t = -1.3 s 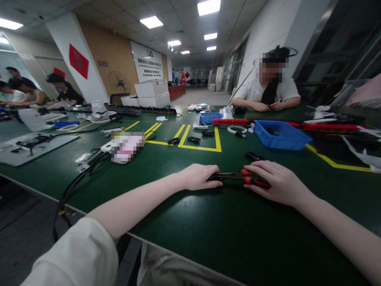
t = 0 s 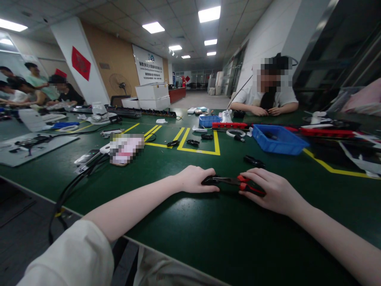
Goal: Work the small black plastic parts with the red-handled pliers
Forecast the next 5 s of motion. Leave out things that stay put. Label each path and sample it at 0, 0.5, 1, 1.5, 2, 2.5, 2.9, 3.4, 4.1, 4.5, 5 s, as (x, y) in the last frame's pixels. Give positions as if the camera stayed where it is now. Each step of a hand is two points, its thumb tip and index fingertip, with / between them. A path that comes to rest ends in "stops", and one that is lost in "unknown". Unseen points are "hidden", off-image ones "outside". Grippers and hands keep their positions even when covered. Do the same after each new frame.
red-handled needle-nose pliers: (241, 183) (242, 184) (242, 184) (240, 184) (243, 184) (243, 183) (243, 181) (242, 181) (242, 179) (247, 175) (245, 177)
right hand: (244, 191)/(240, 177) (246, 190)/(241, 177) (247, 190)/(242, 177) (244, 189)/(241, 175) (246, 190)/(243, 176) (246, 187)/(243, 174) (248, 183)/(244, 170) (249, 183)/(242, 170) (254, 181)/(241, 168) (257, 179)/(245, 165) (253, 181)/(244, 168)

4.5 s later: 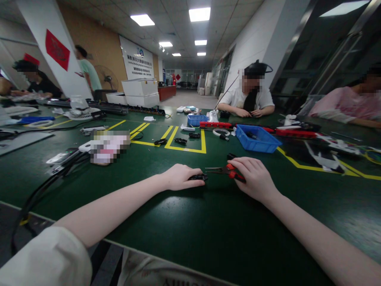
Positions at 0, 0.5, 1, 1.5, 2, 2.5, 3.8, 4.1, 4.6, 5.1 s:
red-handled needle-nose pliers: (229, 171) (227, 173) (226, 173) (228, 172) (224, 176) stops
left hand: (204, 183)/(199, 179) (203, 181)/(198, 179) (203, 180)/(195, 180) (204, 187)/(192, 182) (204, 185)/(192, 182) (204, 186)/(192, 182) (203, 188)/(193, 181) stops
right hand: (237, 174)/(227, 162) (234, 176)/(226, 164) (233, 176)/(225, 165) (232, 175)/(227, 164) (231, 179)/(224, 167) (231, 180)/(225, 172) (230, 181)/(222, 173) stops

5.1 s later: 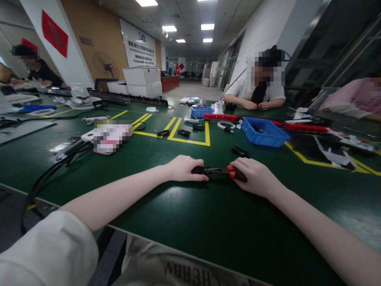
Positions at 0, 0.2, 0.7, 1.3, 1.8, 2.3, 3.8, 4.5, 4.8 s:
left hand: (208, 179)/(199, 171) (207, 178)/(199, 171) (208, 178)/(214, 164) stops

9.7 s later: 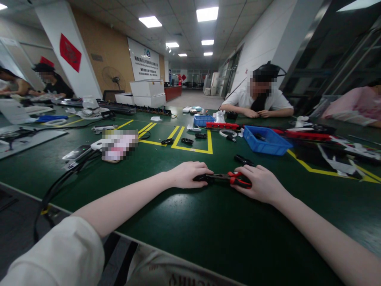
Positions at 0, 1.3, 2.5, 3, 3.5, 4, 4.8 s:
left hand: (205, 184)/(214, 175) (208, 186)/(209, 180) (208, 185)/(209, 182) (209, 191)/(206, 181) (208, 190)/(206, 182) (207, 190)/(206, 183) (210, 192)/(215, 173)

